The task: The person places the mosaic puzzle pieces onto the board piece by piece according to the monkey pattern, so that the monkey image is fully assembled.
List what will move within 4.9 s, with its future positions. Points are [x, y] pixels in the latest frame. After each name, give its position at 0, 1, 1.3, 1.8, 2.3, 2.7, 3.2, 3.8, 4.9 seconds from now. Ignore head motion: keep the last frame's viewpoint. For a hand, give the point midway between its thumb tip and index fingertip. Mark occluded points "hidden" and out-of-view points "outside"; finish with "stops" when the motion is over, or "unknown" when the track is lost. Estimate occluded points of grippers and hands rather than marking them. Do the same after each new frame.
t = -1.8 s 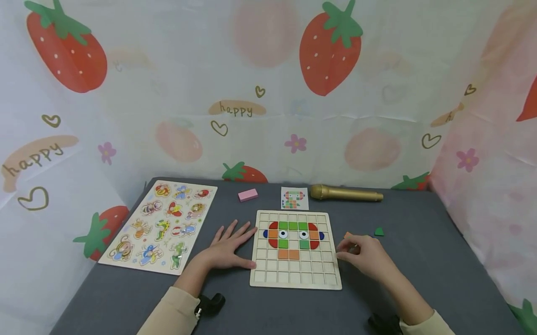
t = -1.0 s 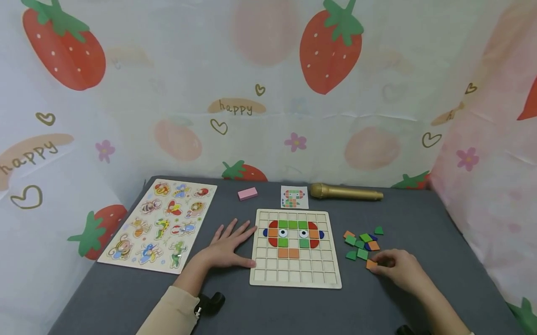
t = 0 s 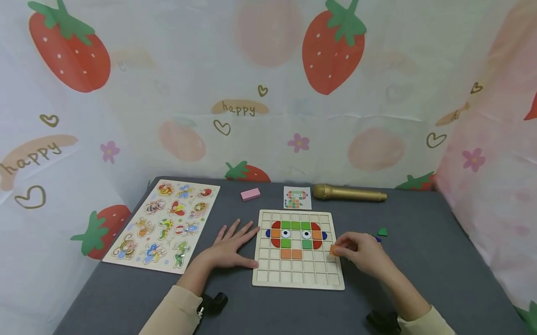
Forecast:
orange square tile: [334, 250] [298, 263] stops
orange square tile: [377, 247] [377, 247] [377, 247] [377, 247] [377, 247] [377, 247] [376, 247] [377, 247] [348, 242]
right hand: [327, 243] [294, 253] [292, 257] [298, 251] [328, 238] [350, 236] [365, 237] [365, 241] [340, 237]

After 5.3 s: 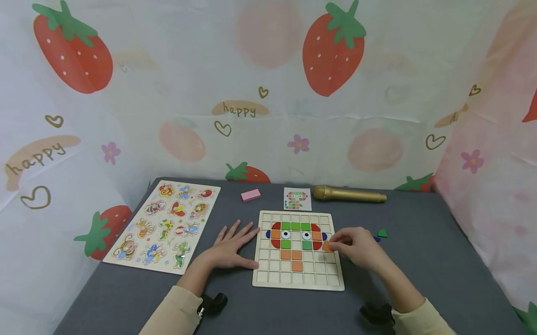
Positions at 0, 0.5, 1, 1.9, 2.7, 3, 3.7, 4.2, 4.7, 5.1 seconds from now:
orange square tile: [328, 247] [304, 265] [298, 274] stops
dark green square tile: [354, 242] [354, 242] [354, 242] [354, 242] [354, 242] [354, 242] [354, 242] [351, 241] [332, 245] [317, 249]
right hand: [321, 239] [301, 256] [294, 265] [293, 269] [318, 254] [333, 242] [343, 237] [341, 237] [326, 239] [311, 242]

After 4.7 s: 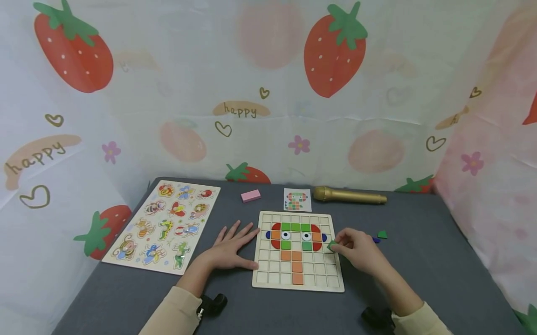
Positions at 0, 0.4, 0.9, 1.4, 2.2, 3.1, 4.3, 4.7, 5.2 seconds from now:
dark green square tile: [332, 246] [317, 250] [300, 262] [287, 266] stops
dark green square tile: [366, 257] [366, 257] [366, 257] [366, 257] [366, 257] hidden [365, 258] [354, 250] [335, 247]
right hand: [326, 240] [311, 243] [293, 252] [283, 256] [284, 257] [332, 248] [353, 253] [344, 247] [325, 245]

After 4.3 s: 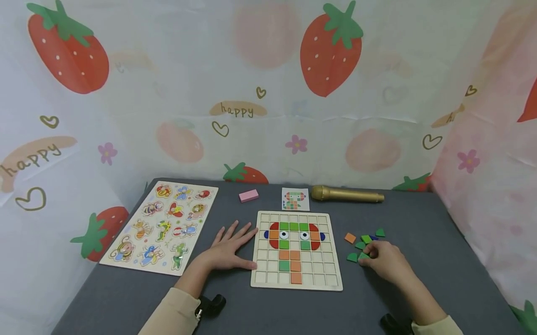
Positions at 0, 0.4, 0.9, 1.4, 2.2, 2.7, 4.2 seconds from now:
dark green square tile: [363, 257] [352, 248] [333, 246] [310, 252] [281, 271] [284, 276] [284, 277]
right hand: [351, 252] [342, 246] [323, 244] [302, 249] [279, 262] [280, 265] [326, 248]

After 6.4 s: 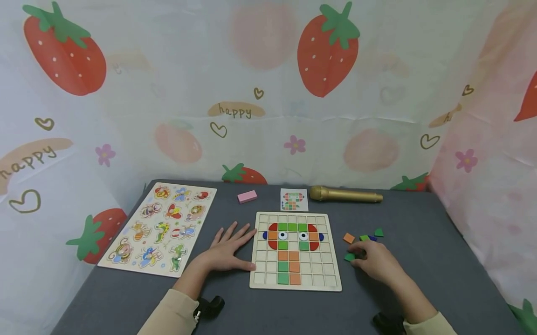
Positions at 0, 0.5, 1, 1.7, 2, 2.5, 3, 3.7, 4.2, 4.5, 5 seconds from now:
green quarter-circle tile: [350, 258] [345, 255] [322, 254] [305, 267] stops
light green square tile: [365, 238] [365, 238] [365, 238] [365, 238] [365, 238] [365, 238] [365, 238] [365, 239] [365, 236] [361, 236] [344, 237]
right hand: [340, 251] [335, 251] [314, 250] [298, 260] [298, 261] [309, 250] [337, 238] [353, 231] [355, 234] [350, 235] [335, 235]

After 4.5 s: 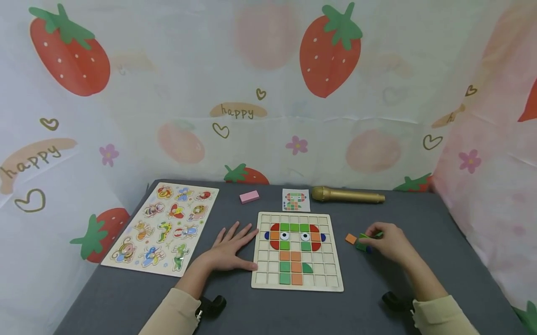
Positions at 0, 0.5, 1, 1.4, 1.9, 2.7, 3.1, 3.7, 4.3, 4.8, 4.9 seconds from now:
light green square tile: [363, 236] [346, 237] [325, 242] [307, 250] [286, 260] [273, 266] stops
right hand: [353, 235] [337, 235] [319, 235] [302, 243] [282, 250] [270, 256] [269, 258] [287, 247] [319, 239] [342, 233] [345, 233]

